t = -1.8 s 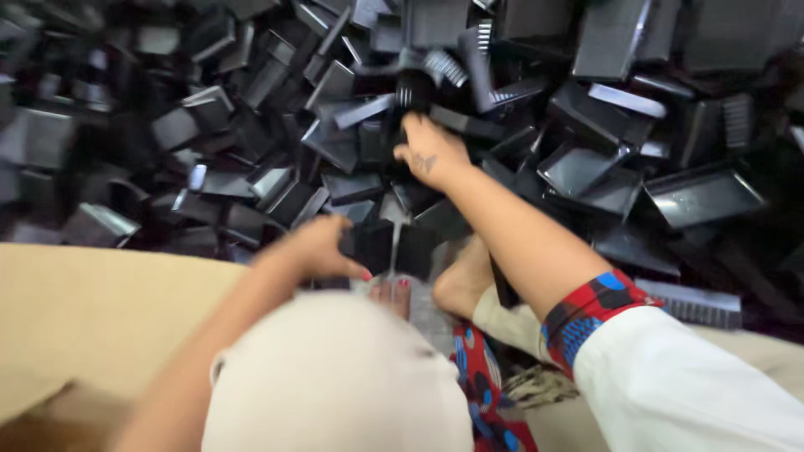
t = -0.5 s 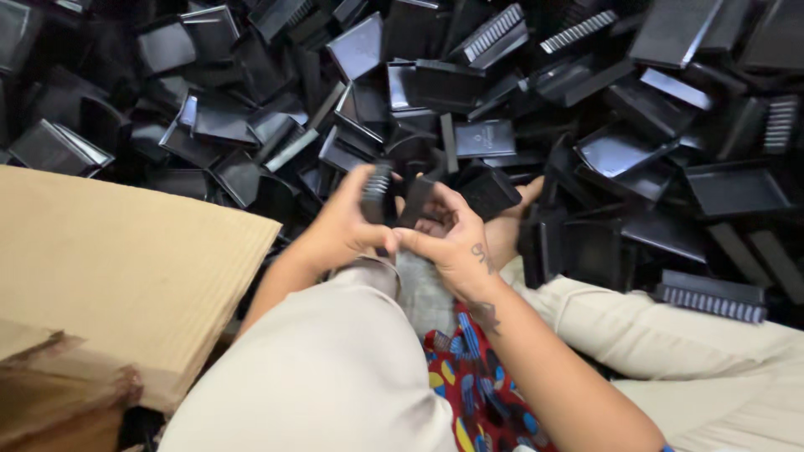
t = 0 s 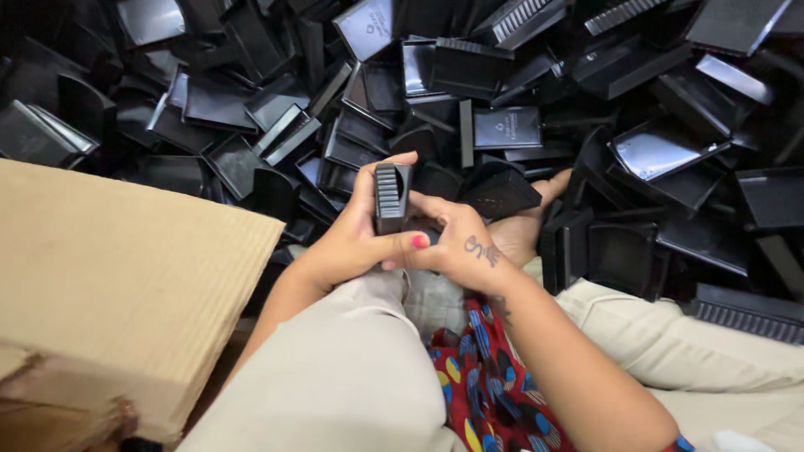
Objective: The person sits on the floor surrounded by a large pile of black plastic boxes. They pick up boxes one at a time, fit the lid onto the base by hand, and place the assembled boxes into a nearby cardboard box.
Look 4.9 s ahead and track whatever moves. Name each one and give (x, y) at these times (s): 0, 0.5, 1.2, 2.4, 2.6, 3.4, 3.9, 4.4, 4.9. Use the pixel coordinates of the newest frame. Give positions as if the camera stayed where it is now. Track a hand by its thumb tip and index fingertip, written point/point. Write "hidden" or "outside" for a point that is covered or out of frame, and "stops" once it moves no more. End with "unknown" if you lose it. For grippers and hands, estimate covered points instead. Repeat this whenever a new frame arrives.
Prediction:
black ribbed plastic box: (392, 197) (397, 209) (391, 219) (437, 253) stops
black ribbed plastic box: (500, 191) (500, 191) (500, 191) (494, 195) (497, 185) (497, 151) (516, 144) (504, 188) (506, 185)
black ribbed plastic box half: hidden hidden hidden (592, 207) (548, 184) (557, 186) (556, 155) (565, 235) (525, 301)
left hand: (417, 250)/(403, 169) (416, 271)/(419, 174) (421, 271)/(424, 204) (531, 147)/(520, 155) (543, 166)/(554, 168) (527, 195)/(533, 130) (540, 204)/(529, 126) (543, 188)/(536, 203) (523, 241)/(506, 192)
right hand: (390, 268)/(394, 205) (393, 281)/(399, 211) (382, 288)/(394, 223) (596, 219)/(619, 189) (575, 173)/(569, 144) (530, 210)/(543, 160) (521, 213)/(584, 116) (631, 172)/(598, 197) (553, 232)/(539, 251)

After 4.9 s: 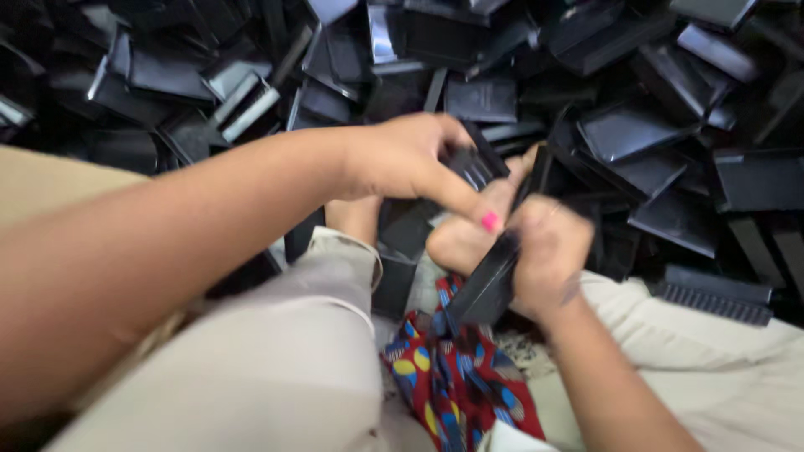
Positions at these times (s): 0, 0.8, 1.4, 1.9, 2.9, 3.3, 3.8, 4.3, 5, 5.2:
black ribbed plastic box: (471, 161) (393, 250) (395, 250) (396, 248) (395, 233) (403, 223) (404, 227) (398, 235) (396, 236) (402, 235)
black ribbed plastic box half: (484, 282) (424, 323) stops
black plastic box half: hidden hidden hidden (463, 292) (444, 232) (432, 193) (432, 229) (421, 237) stops
left hand: (485, 221)/(474, 169) (432, 212)/(402, 208) (443, 218)/(395, 199) (439, 214)/(407, 207) (434, 153)/(452, 199) (451, 183)/(454, 170) (451, 181)/(461, 173) (460, 188)/(467, 195) (446, 174)/(474, 190) (458, 200)/(464, 176)
right hand: (519, 211)/(506, 231) (499, 315)/(479, 271) (488, 266)/(456, 238) (493, 347)/(468, 297) (399, 266)/(414, 172) (413, 232)/(523, 146) (406, 283)/(434, 173) (398, 280)/(430, 180) (397, 281)/(445, 175) (389, 286)/(428, 181)

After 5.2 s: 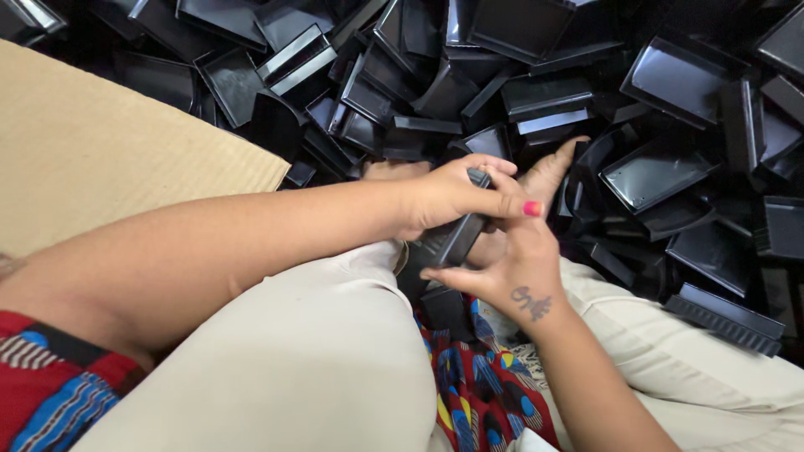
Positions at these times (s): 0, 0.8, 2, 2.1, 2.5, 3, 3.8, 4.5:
black ribbed plastic box: (459, 223) (424, 206) hidden hidden hidden hidden hidden hidden
black plastic box: hidden (486, 154) (496, 165) (496, 181) (495, 187) (496, 175) (539, 193) (466, 355)
black ribbed plastic box half: (725, 320) (725, 320) (716, 314) (727, 304) (620, 214) (570, 189) (558, 175) hidden
left hand: (518, 197)/(511, 172) (486, 111)/(467, 95) (500, 109)/(501, 158) (492, 109)/(508, 162) (508, 136)/(506, 178) (520, 154)/(494, 147) (528, 208)/(526, 169) (448, 193)/(438, 146)
right hand: (430, 272)/(488, 172) (423, 222)/(440, 187) (679, 323)/(718, 300) (705, 315)/(735, 301) (648, 243)/(681, 221) (503, 222)/(534, 157) (556, 211)/(565, 147) (442, 308)/(450, 292)

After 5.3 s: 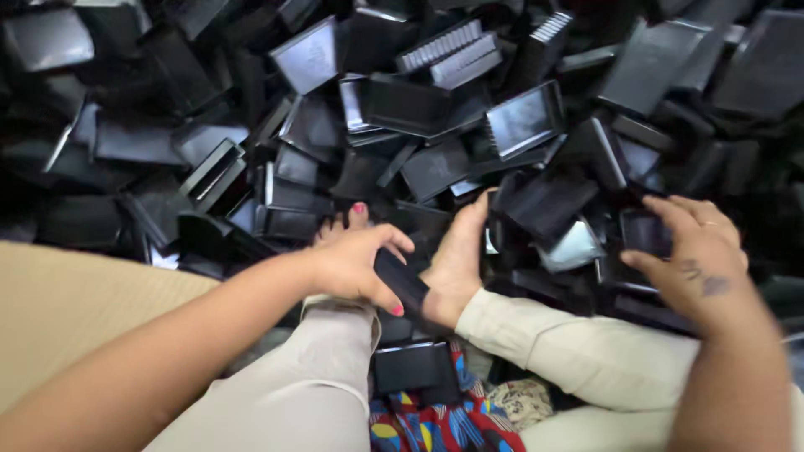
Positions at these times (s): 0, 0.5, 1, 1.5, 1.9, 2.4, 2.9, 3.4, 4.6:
black plastic box: (402, 279) (435, 266) (445, 251) (450, 268) (400, 342) hidden hidden hidden hidden
black ribbed plastic box half: (646, 235) (495, 267) (461, 255) hidden hidden hidden hidden hidden hidden
black plastic box: hidden hidden hidden hidden (396, 256) (400, 215) (380, 211) (415, 231) (438, 290)
black ribbed plastic box half: hidden hidden hidden hidden hidden hidden (529, 116) (427, 224) (445, 285)
left hand: (394, 304)/(403, 248) (421, 232)/(433, 214) (436, 234)/(435, 200) (438, 254)/(442, 215) (374, 222)/(354, 198) (409, 226)/(396, 200) (382, 176)/(401, 207) (411, 203)/(437, 221) (447, 257)/(452, 298)
right hand: (616, 254)/(640, 198) (542, 258)/(535, 234) (453, 267)/(472, 194) (427, 288)/(457, 201) (392, 380)/(401, 326) (413, 229)/(406, 230) (519, 133)/(555, 68) (429, 218)/(445, 180) (475, 251)/(438, 252)

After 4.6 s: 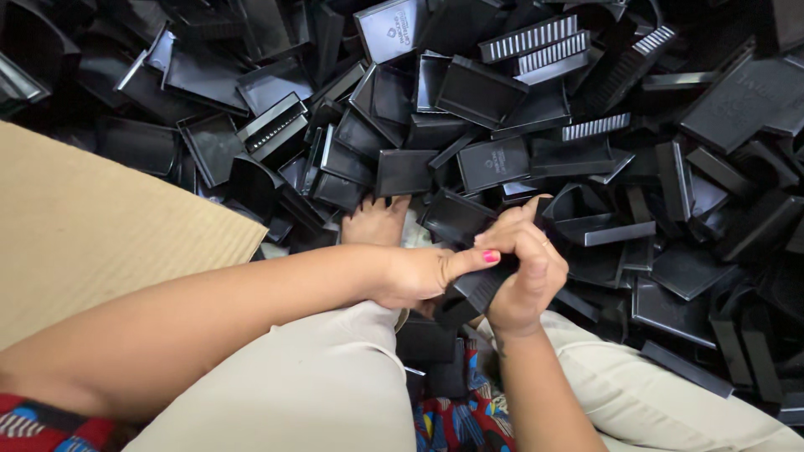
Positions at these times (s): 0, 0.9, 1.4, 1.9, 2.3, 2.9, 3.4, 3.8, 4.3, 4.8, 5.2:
black plastic box: (475, 286) (497, 248) (496, 323) (479, 375) (433, 326) stops
black ribbed plastic box half: (487, 282) (511, 244) hidden hidden hidden hidden hidden hidden hidden hidden hidden
black ribbed plastic box: hidden hidden hidden hidden hidden (437, 240) (427, 284) (443, 263) (484, 284) (435, 399) (418, 390)
black plastic box half: hidden hidden hidden hidden hidden hidden hidden (565, 233) (491, 298) hidden hidden
left hand: (492, 255)/(482, 297) (487, 268)/(489, 225) (497, 310)/(485, 294) (502, 264)/(483, 256) (491, 280)/(488, 258) (465, 215)/(453, 184) (457, 234)/(456, 240) (465, 261)/(464, 207) (476, 299)/(494, 241) (491, 247)/(477, 192) (482, 274)/(477, 205)
right hand: (539, 253)/(490, 248) (485, 284)/(519, 212) (525, 292)/(512, 254) (465, 290)/(464, 283) (592, 166)/(587, 136) (540, 193)/(574, 149) (560, 180)/(595, 132) (537, 263)/(582, 206) (482, 334)/(489, 277) (455, 430)/(445, 346) (560, 269)/(575, 248)

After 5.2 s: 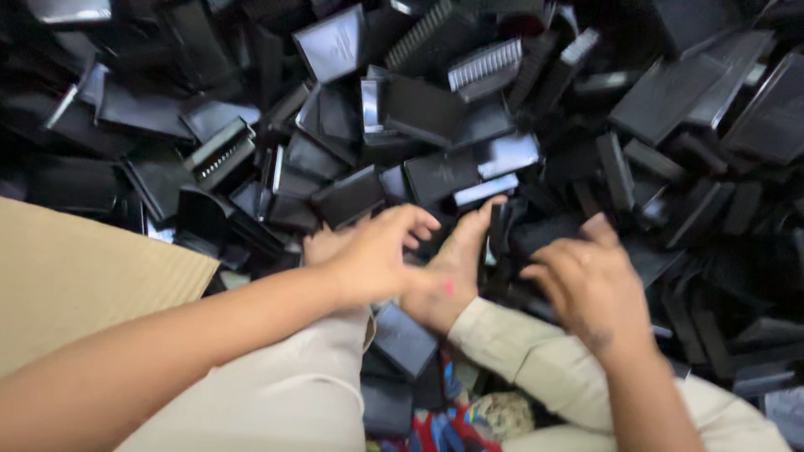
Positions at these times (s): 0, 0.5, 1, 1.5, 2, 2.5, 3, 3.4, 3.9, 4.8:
black plastic box: hidden (388, 229) (399, 244) (408, 251) (420, 408) stops
black plastic box half: hidden hidden hidden hidden hidden (454, 151) (476, 212) (518, 175) (502, 231) (480, 247)
black ribbed plastic box half: hidden hidden hidden hidden hidden hidden (374, 110) (374, 110) (382, 100) (466, 246)
left hand: (443, 284)/(433, 215) (398, 181)/(394, 186) (386, 157)/(408, 172) (406, 177)/(445, 189) (284, 131)/(204, 74) (277, 150)/(227, 99) (452, 222)/(464, 223) (441, 192)/(415, 185) (367, 149)/(370, 72) (463, 305)/(481, 213)
right hand: (519, 271)/(530, 249) (497, 95)/(486, 35) (397, 252)/(420, 257) (416, 227)/(421, 192) (419, 276)/(430, 267) (441, 180)/(466, 123) (465, 181)/(462, 176) (510, 158)/(508, 153) (488, 273)/(506, 225) (456, 305)/(476, 230)

